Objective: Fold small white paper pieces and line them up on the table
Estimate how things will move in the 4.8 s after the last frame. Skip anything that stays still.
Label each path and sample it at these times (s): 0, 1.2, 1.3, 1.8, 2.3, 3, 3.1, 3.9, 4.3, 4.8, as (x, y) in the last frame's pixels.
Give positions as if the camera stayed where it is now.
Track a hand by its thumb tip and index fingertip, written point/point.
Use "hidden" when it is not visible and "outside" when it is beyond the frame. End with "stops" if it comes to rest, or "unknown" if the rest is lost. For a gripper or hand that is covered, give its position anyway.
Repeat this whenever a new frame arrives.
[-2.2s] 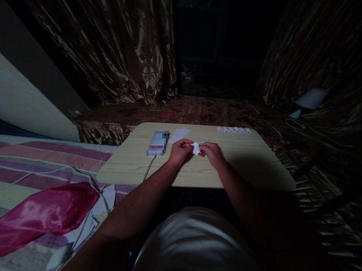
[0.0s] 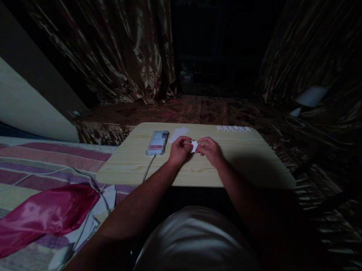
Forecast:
left hand: (194, 145)/(191, 140) (195, 147)/(191, 140) (196, 148)/(194, 143) (196, 148)/(197, 143) (195, 149)/(196, 145) stops

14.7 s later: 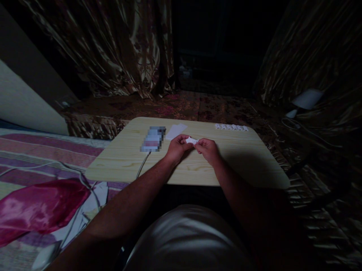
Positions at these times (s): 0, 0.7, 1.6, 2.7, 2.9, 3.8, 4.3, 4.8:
left hand: (194, 145)/(190, 139) (194, 145)/(191, 145) (195, 144)/(193, 142) (195, 148)/(195, 145) (196, 148)/(195, 145) (196, 150)/(194, 145) (195, 148)/(192, 141) (195, 148)/(193, 141)

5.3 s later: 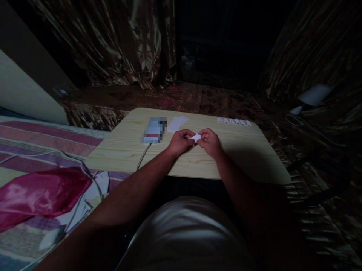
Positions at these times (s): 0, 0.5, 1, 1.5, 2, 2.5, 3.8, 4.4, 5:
left hand: (197, 142)/(196, 137) (197, 141)/(194, 133) stops
right hand: (198, 141)/(199, 135) (198, 139)/(201, 129) (197, 139)/(197, 140) stops

